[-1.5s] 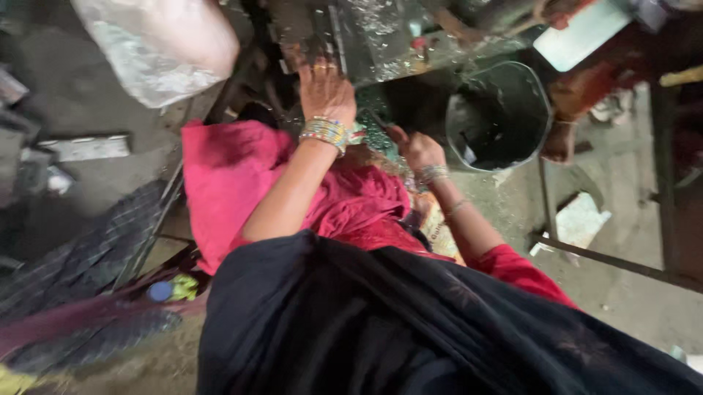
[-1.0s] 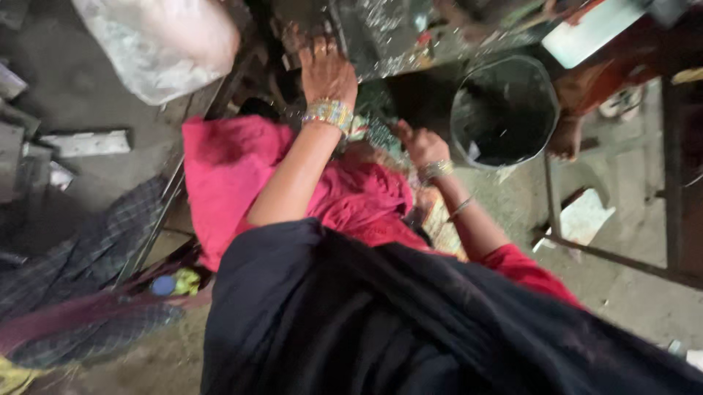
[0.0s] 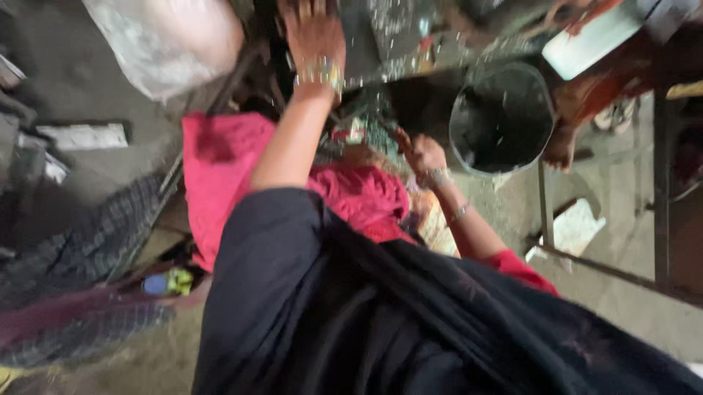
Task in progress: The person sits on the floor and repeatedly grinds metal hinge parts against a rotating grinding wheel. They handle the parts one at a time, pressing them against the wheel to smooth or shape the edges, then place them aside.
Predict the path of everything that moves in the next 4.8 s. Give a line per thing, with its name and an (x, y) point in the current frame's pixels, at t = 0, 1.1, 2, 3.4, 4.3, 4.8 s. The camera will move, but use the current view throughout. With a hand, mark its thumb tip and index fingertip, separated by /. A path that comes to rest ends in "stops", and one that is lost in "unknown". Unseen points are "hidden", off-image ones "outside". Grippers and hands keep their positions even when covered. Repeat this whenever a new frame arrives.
bent metal lever handle: (391, 127) (410, 91) (392, 92) (380, 97) (391, 129) (389, 125)
steel hinge: (85, 136) (85, 136) (98, 117) (317, 44) (317, 38) (311, 17)
left hand: (337, 27)/(331, 19) (186, 85)/(174, 81) (144, 135)/(90, 118) (341, 72)/(338, 54) (344, 59)/(336, 52) (340, 36)/(334, 37)
right hand: (396, 129)/(408, 145) (440, 65)/(446, 84) (416, 78)/(422, 75) (392, 117)/(405, 109) (390, 139)/(404, 139) (387, 135)/(405, 136)

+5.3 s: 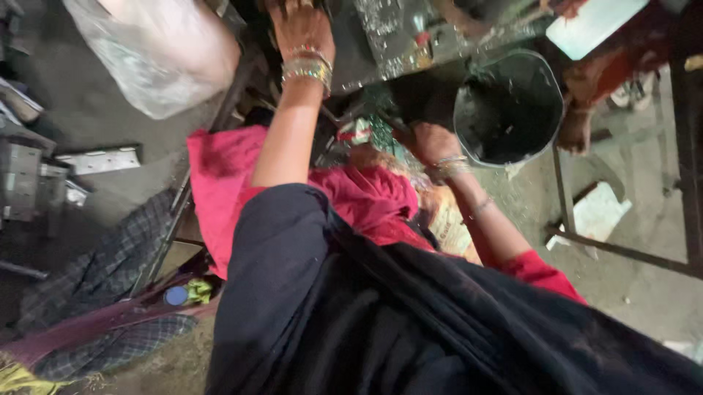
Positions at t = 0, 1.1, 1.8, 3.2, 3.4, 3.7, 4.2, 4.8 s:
bent metal lever handle: (393, 123) (387, 97) (390, 106) (384, 104) (389, 123) (386, 107) (386, 107) (388, 88)
steel hinge: hidden (330, 60) (320, 54) (315, 29) (313, 32) (310, 25) (303, 12) outside
right hand: (398, 136)/(410, 133) (396, 69)/(412, 77) (403, 110)/(416, 113) (403, 110)/(418, 123) (398, 131)/(410, 135) (405, 110)/(421, 121) (404, 115)/(425, 124) (407, 81)/(412, 79)

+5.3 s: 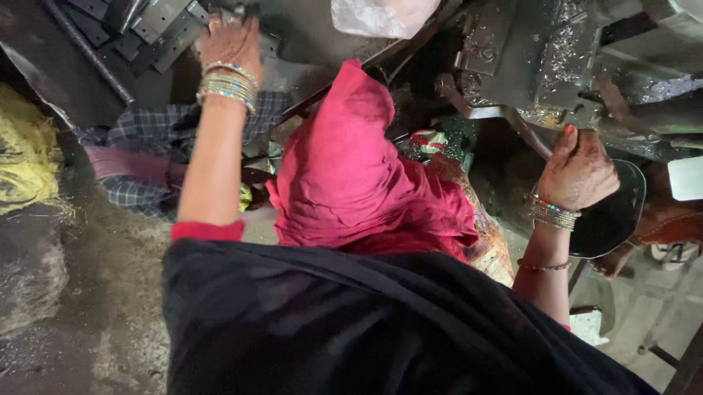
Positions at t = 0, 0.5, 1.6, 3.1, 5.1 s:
bent metal lever handle: (531, 134) (529, 136) (524, 147) (483, 168) (486, 165)
steel hinge: (264, 46) outside (473, 126) (493, 60) (502, 18)
left hand: (253, 39)/(253, 12) outside (425, 125)/(432, 108) (484, 90)/(480, 82) (487, 39)/(488, 29)
right hand: (573, 127)/(571, 140) (572, 130)/(577, 144) (465, 141)/(472, 116) (479, 178)/(487, 185) (480, 171)/(490, 184)

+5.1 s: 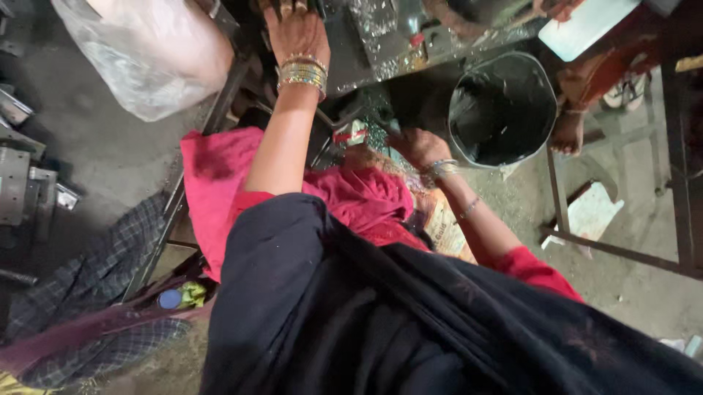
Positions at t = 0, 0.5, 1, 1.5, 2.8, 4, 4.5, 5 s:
bent metal lever handle: (390, 125) (393, 109) (392, 108) (380, 101) (392, 113) (383, 127) (383, 124) (389, 127)
steel hinge: (292, 7) (339, 55) (317, 60) (316, 48) (318, 47) (321, 46) (310, 32) (289, 13)
left hand: (313, 23)/(310, 14) (347, 76)/(348, 57) (349, 86)/(339, 66) (341, 77)/(334, 59) (336, 74)/(327, 60) (342, 75)/(329, 65) (332, 50)/(320, 38) (316, 25)/(311, 17)
right hand: (387, 134)/(406, 138) (404, 74)/(414, 71) (405, 77)/(416, 82) (396, 91)/(413, 96) (395, 118)/(416, 134) (390, 129)/(406, 143) (390, 131)/(408, 142) (389, 139)/(401, 145)

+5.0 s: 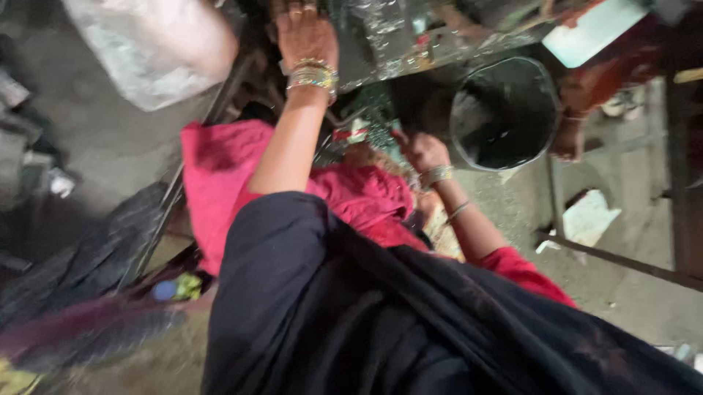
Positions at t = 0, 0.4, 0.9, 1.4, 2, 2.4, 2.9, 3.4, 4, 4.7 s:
bent metal lever handle: (393, 127) (393, 97) (403, 82) (412, 84) (398, 86) (393, 86) (392, 87) (388, 93) (384, 101) (394, 132)
steel hinge: (299, 7) outside (24, 167) hidden hidden hidden hidden hidden hidden hidden
steel hinge: hidden hidden hidden hidden (97, 103) (91, 102) (85, 109) (280, 68) (322, 55) (317, 39)
steel hinge: hidden hidden hidden hidden (124, 105) (136, 130) stops
left hand: (326, 20)/(320, 12) (326, 14)/outside (79, 154)/(34, 151) (88, 155)/(41, 166) (153, 112)/(128, 102) (113, 119)/(87, 113) (90, 127)/(66, 122) (268, 97)/(271, 76) (346, 81)/(340, 79) (345, 56)/(335, 40)
right hand: (393, 138)/(404, 146) (416, 74)/(422, 76) (447, 55)/(446, 70) (459, 59)/(460, 75) (437, 65)/(437, 75) (429, 68)/(429, 72) (424, 74)/(428, 80) (414, 80)/(425, 86) (398, 125)/(414, 119) (389, 144)/(407, 143)

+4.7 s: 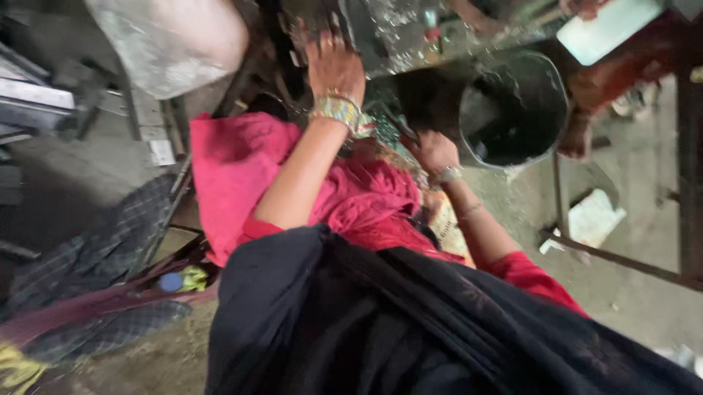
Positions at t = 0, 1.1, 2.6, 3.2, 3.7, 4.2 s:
bent metal lever handle: (402, 127) (397, 108) (403, 129) (404, 108) (394, 102) (397, 98)
steel hinge: (327, 31) (308, 12) (332, 51) (323, 36) (320, 31) (323, 16)
left hand: (355, 49)/(346, 32) (332, 18)/(330, 9) (353, 69)/(349, 57) (349, 60)/(341, 58) (346, 59)/(340, 54) (346, 36)/(340, 31)
right hand: (397, 139)/(414, 138) (402, 119)/(419, 120) (405, 129)/(422, 131) (409, 116)/(420, 120) (414, 107)/(425, 119) (415, 109)/(420, 104)

